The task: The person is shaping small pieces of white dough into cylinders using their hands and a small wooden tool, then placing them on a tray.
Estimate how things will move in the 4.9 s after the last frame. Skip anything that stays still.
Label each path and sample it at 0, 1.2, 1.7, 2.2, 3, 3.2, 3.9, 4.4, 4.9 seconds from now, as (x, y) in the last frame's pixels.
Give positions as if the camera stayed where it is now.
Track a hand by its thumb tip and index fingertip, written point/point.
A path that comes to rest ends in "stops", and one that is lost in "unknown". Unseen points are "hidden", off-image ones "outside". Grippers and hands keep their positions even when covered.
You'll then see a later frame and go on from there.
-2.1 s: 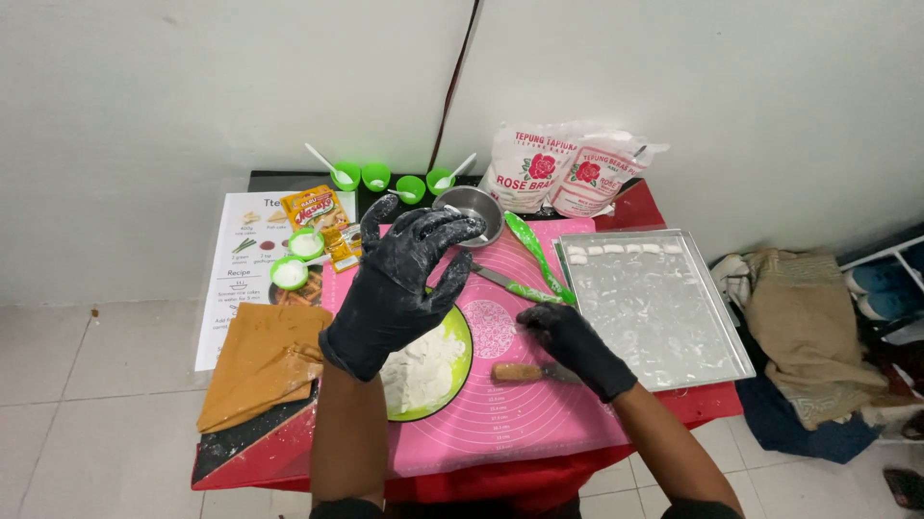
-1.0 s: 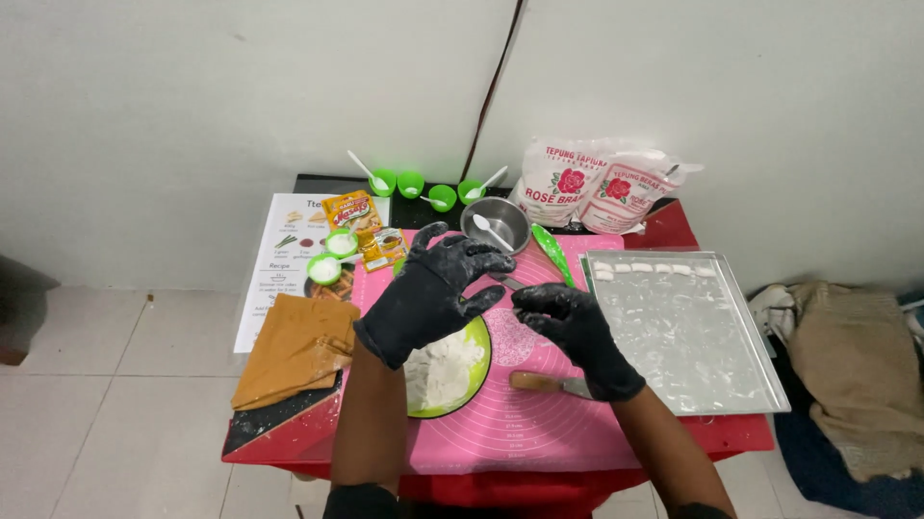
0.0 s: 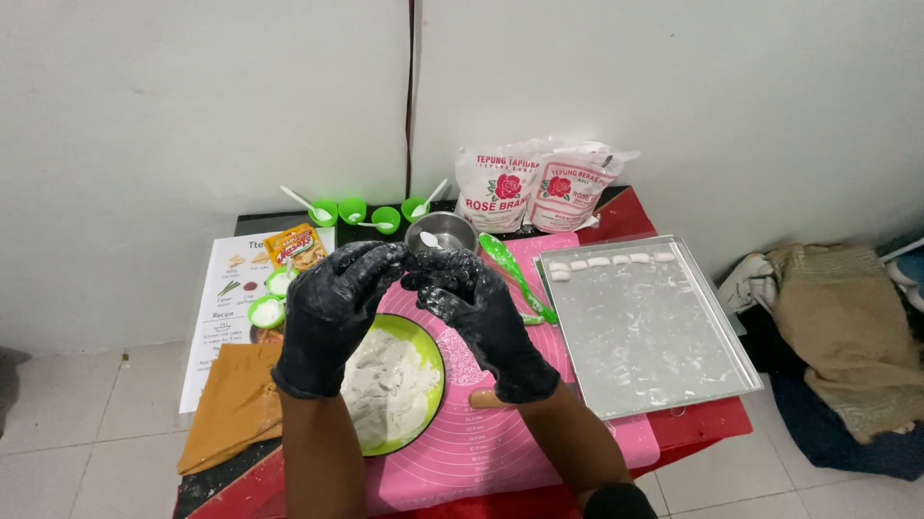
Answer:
left hand: (393, 270)/(397, 254) (394, 298)/(388, 291) (360, 320)/(371, 311) (384, 326)/(371, 315) (378, 334)/(362, 323) (373, 335)/(361, 330) (376, 321)/(363, 296) (377, 319)/(362, 285) (391, 333)/(374, 289)
right hand: (421, 290)/(419, 260) (455, 316)/(452, 282) (427, 331)/(412, 301) (416, 337)/(409, 308) (417, 342)/(412, 314) (420, 336)/(412, 316) (372, 373)/(361, 350) (378, 377)/(368, 344) (372, 375)/(365, 342)

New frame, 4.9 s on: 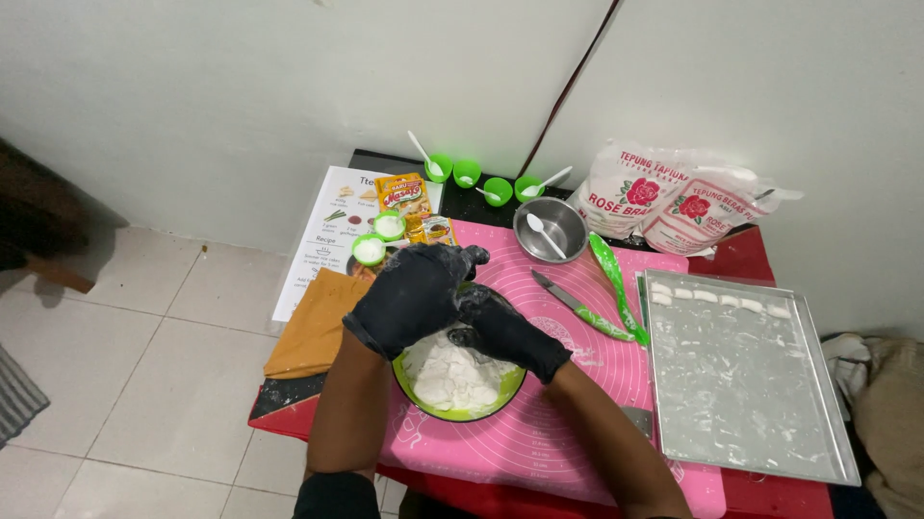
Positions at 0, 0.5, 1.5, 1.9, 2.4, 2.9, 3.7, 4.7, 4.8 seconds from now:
left hand: (483, 305)/(475, 256) (481, 298)/(479, 252) (478, 298)/(473, 247) (480, 297)/(478, 250) (482, 295)/(482, 250) (481, 295)/(481, 250) (495, 297)/(492, 250) (545, 251)/(542, 230) (543, 253)/(541, 230)
right hand: (441, 338)/(440, 303) (444, 336)/(442, 307) (431, 363)/(436, 321) (425, 398)/(425, 327) (406, 407)/(428, 345) (397, 401)/(418, 341) (423, 405)/(422, 348) (420, 390)/(423, 346) (419, 390)/(423, 349)

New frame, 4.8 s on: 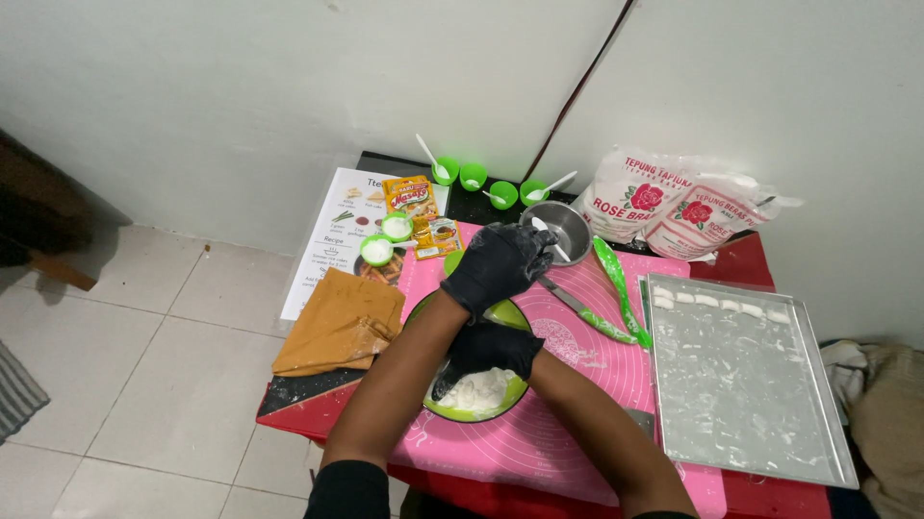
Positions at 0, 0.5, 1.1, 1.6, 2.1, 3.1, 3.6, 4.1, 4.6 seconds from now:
right hand: (429, 391)/(432, 350) (433, 390)/(440, 351) (467, 339)/(471, 320) (470, 341)/(472, 325) (478, 340)/(474, 320) (452, 410)/(440, 336) (449, 402)/(439, 344) (429, 398)/(427, 343) (414, 403)/(421, 343)

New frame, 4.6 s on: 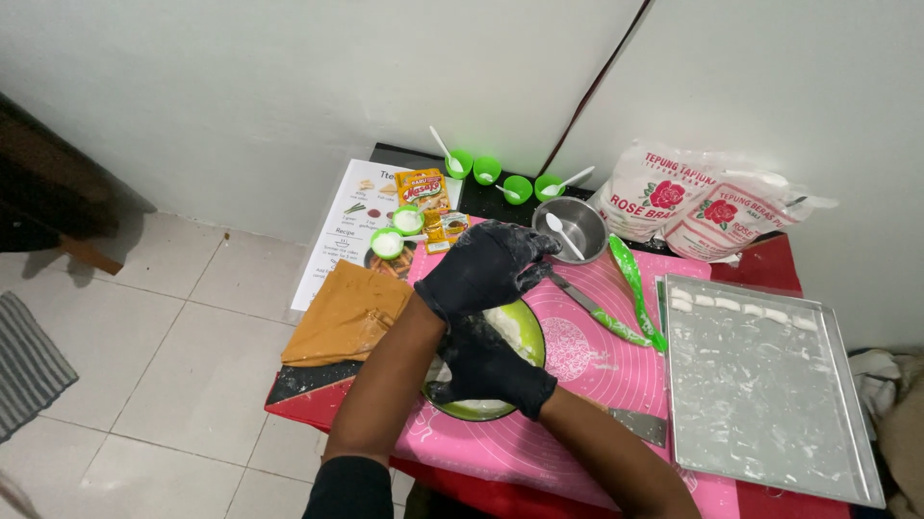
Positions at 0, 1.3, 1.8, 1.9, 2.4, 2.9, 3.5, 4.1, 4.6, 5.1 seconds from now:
right hand: (418, 399)/(428, 338) (421, 374)/(447, 345) (441, 364)/(455, 347) (442, 360)/(457, 344) (428, 384)/(433, 338) (439, 357)/(455, 336) (488, 354)/(488, 313) (483, 376)/(488, 319) (462, 362)/(474, 322) (476, 372)/(477, 320)

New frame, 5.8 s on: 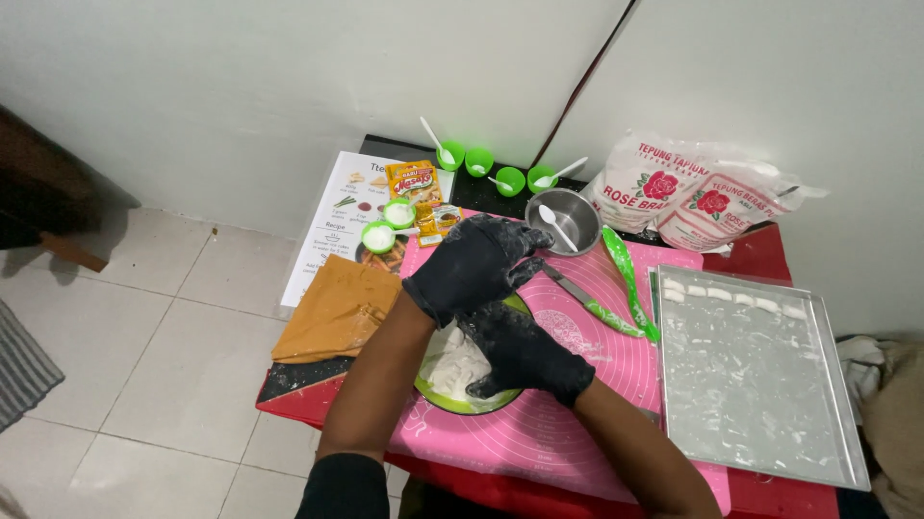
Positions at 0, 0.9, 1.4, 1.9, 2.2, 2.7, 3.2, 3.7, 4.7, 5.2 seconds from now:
right hand: (474, 401)/(466, 325) (464, 383)/(463, 327) (458, 374)/(464, 328) (456, 366)/(463, 331) (455, 362)/(460, 328) (457, 347)/(460, 319) (472, 307)/(466, 287) (462, 329)/(458, 306) (448, 345)/(453, 312) (479, 341)/(478, 302)

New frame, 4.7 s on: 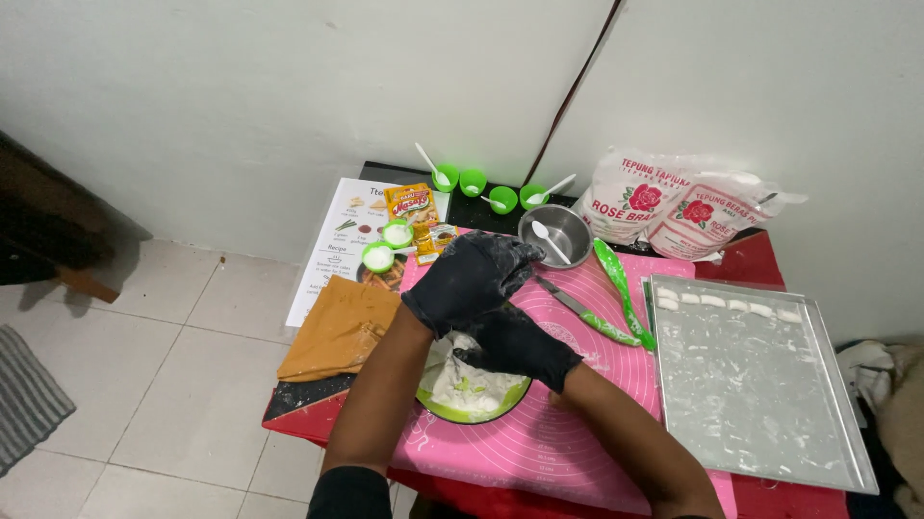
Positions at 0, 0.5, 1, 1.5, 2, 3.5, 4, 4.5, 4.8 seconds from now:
right hand: (447, 358)/(452, 327) (477, 353)/(475, 316) (478, 366)/(479, 321) (478, 361)/(478, 328) (480, 345)/(477, 317) (489, 354)/(490, 328) (489, 353)/(491, 328) (477, 359)/(477, 328) (475, 364)/(479, 329)

